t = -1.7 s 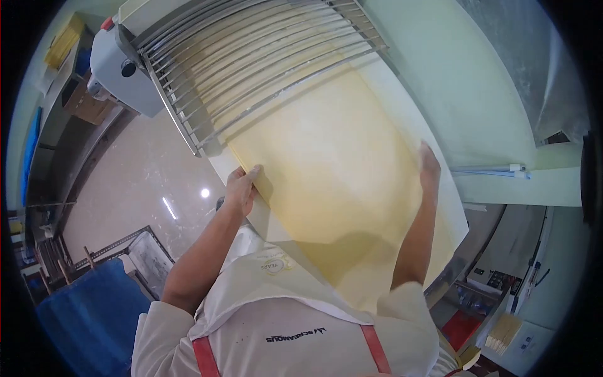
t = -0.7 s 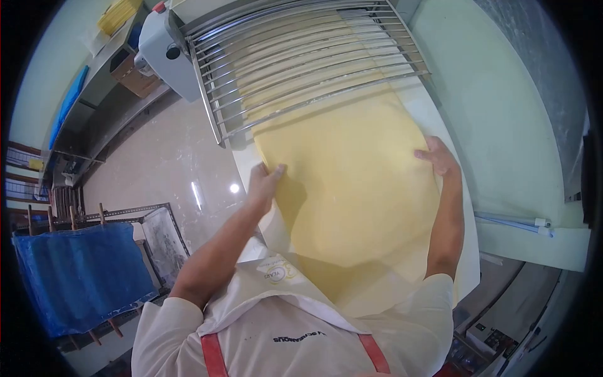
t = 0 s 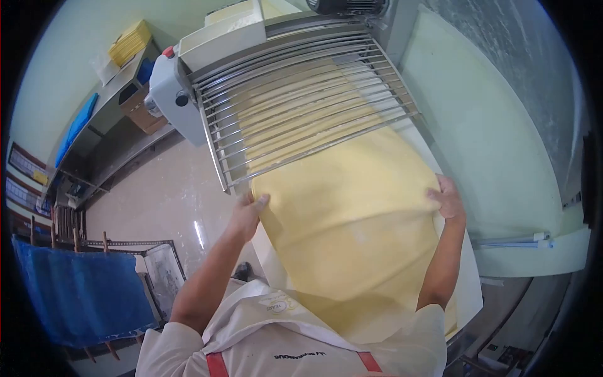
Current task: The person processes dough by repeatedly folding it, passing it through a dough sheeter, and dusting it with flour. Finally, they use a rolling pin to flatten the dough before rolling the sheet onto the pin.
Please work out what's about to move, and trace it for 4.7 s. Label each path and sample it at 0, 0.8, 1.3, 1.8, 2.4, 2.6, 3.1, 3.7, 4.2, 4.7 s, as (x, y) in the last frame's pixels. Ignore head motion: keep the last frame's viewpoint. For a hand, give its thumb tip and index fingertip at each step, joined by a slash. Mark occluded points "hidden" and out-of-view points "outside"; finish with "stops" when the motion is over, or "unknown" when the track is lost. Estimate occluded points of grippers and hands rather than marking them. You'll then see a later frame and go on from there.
yellow dough sheet: (339, 188) (331, 183) (330, 175) (320, 159) (311, 134) (306, 119) (287, 102) (262, 81) stops
left hand: (267, 195)/(272, 191) (273, 206)/(279, 206) (293, 212)/(294, 211) (286, 229)/(289, 227) (283, 203)/(284, 203) (263, 183)/(264, 182) (219, 209)/(225, 209) (154, 66)/(159, 61) (155, 68)/(162, 60) (146, 106)/(160, 109)
right hand: (420, 189)/(416, 175) (412, 181)/(413, 156) (412, 207)/(407, 196) (402, 209)/(400, 203) (404, 152)/(403, 149) (392, 134)/(393, 130) (262, 165)/(260, 146) (254, 157)/(264, 150) (181, 81)/(193, 80) (196, 81)/(207, 85)

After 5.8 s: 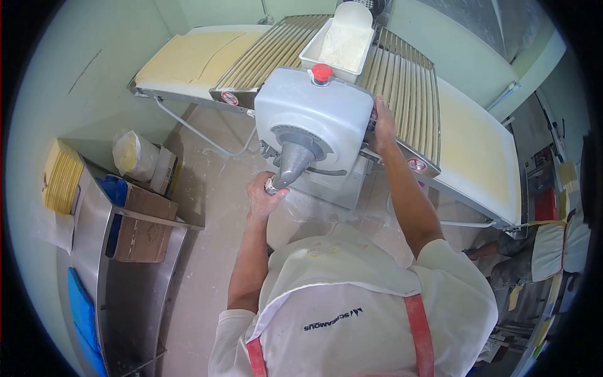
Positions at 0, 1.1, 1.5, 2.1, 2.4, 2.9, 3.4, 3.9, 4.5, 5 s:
yellow dough sheet: (203, 58) (218, 53) (212, 48) (216, 57) (203, 55) (192, 32) (194, 29) (196, 30) (198, 31) (199, 36)
gray dough sheeter adjustment lever: (287, 170) (286, 192) stops
left hand: (291, 189)/(276, 178) (200, 67)/(202, 58) (209, 50)/(215, 40) (208, 40)/(214, 32) (220, 34)/(223, 32) (221, 34)/(223, 36) (226, 25)/(230, 29) (227, 22)/(231, 26) (230, 22)/(236, 24) (222, 23)/(227, 26)
right hand: (378, 97)/(368, 101) (451, 61)/(458, 64) (219, 95)/(224, 100) (181, 85)/(186, 88) (188, 90)/(193, 96) (197, 82)/(202, 81) (192, 60)/(199, 61) (188, 59)/(196, 60) (189, 56)/(198, 59) (180, 57)/(184, 56)

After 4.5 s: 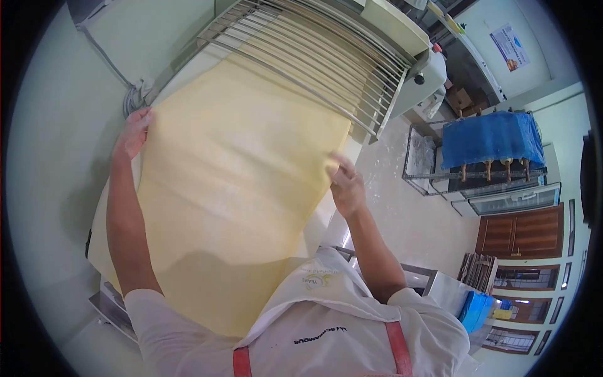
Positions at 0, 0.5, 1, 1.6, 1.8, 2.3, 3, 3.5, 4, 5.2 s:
yellow dough sheet: (245, 156) (243, 162) (245, 162) (244, 158) (246, 150) (250, 152) (246, 153) (267, 113) (282, 105) (365, 14)
left hand: (157, 121)/(159, 116) (150, 139)/(155, 135) (166, 151)/(166, 146) (167, 145)/(171, 149) (147, 155)/(151, 149) (165, 120)/(172, 130) (151, 180)/(155, 175) (162, 138)/(158, 135) (192, 116)/(187, 116) (363, 118)/(358, 109)
right hand: (328, 173)/(328, 156) (291, 214)/(288, 205) (294, 218)/(292, 205) (300, 220)/(302, 202) (288, 234)/(286, 226) (304, 216)/(312, 193) (282, 238)/(283, 222) (264, 218)/(264, 208) (312, 174)/(313, 168) (447, 51)/(444, 47)

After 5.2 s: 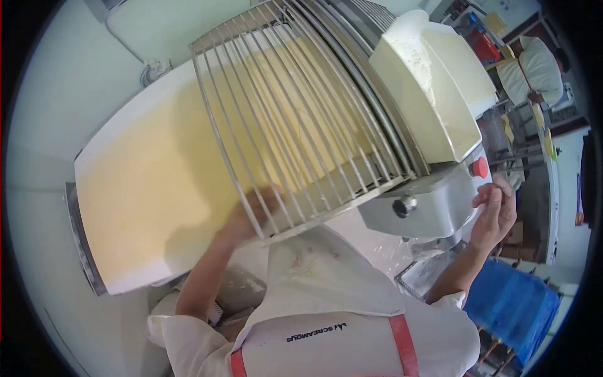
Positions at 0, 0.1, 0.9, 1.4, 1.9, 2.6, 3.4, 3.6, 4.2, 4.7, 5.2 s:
yellow dough sheet: (306, 108) (306, 108) (306, 108) (306, 108) (306, 108) (306, 108) (306, 108) (306, 108) (306, 108) (399, 81) (400, 86)
gray dough sheeter adjustment lever: (435, 247) (435, 247) (430, 238) (431, 233) (445, 237) stops
left hand: (268, 212)/(275, 198) (244, 211)/(243, 198) (435, 237)/(426, 239) (433, 239)/(423, 247) (462, 286)/(429, 281) (451, 187)/(426, 200) (496, 198)/(495, 198) (492, 149)/(490, 146) (467, 105)/(465, 105) (460, 101)/(455, 100) (456, 106)/(450, 104)
right hand: (485, 187)/(483, 175) (485, 186)/(484, 176) (478, 221)/(471, 215) (434, 246)/(411, 231) (443, 140)/(428, 143) (460, 22)/(456, 21) (470, 43)/(465, 40) (471, 58)/(466, 55) (478, 83)/(473, 84) (487, 65)/(484, 63) (445, 56)/(442, 44)

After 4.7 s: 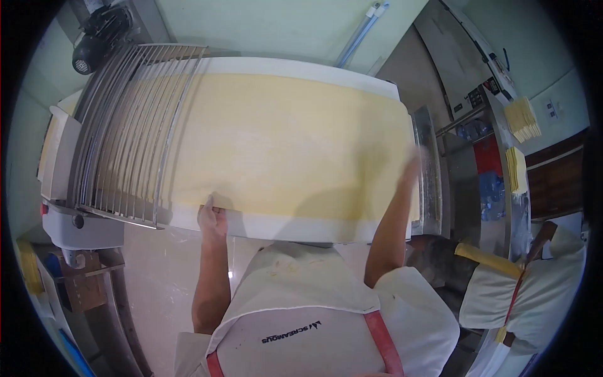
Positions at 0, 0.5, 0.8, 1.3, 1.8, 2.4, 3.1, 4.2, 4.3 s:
yellow dough sheet: (273, 146) (252, 144) (244, 141) (230, 143) (232, 139) (233, 140) (231, 129) (236, 129) (234, 124)
left hand: (206, 196)/(206, 191) (184, 197)/(183, 191) (186, 195)/(185, 191) (220, 191)/(219, 192) (210, 188)/(210, 188) (217, 188)/(215, 187) (205, 172)/(206, 172) (227, 182)/(225, 183) (223, 173)/(220, 173)
right hand: (408, 161)/(406, 157) (288, 120)/(292, 100) (307, 110)/(309, 95) (264, 81)/(260, 79) (267, 77)/(262, 76) (275, 77)/(268, 75) (287, 64)/(277, 63) (295, 74)/(289, 73) (304, 65)/(295, 64)

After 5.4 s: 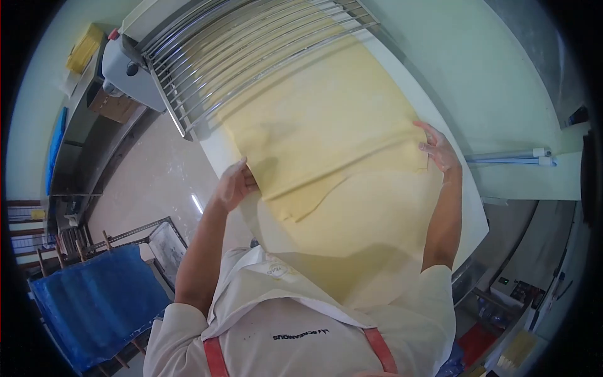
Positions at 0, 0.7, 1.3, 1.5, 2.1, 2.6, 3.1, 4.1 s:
yellow dough sheet: (311, 113) (290, 84) (253, 54) (248, 47) outside outside outside hidden
left hand: (246, 158)/(263, 162) (257, 165)/(261, 164) (217, 122)/(218, 121) (210, 133)/(212, 133) (103, 108)/(105, 105) (108, 91)/(115, 82) (117, 93)/(120, 93) (112, 180)/(124, 185)
right hand: (419, 145)/(416, 127) (403, 103)/(401, 97) (366, 46)/(367, 42) (307, 55)/(310, 36) (240, 113)/(247, 98) (135, 53)/(143, 52) (140, 53)/(149, 52) (97, 253)/(98, 254)

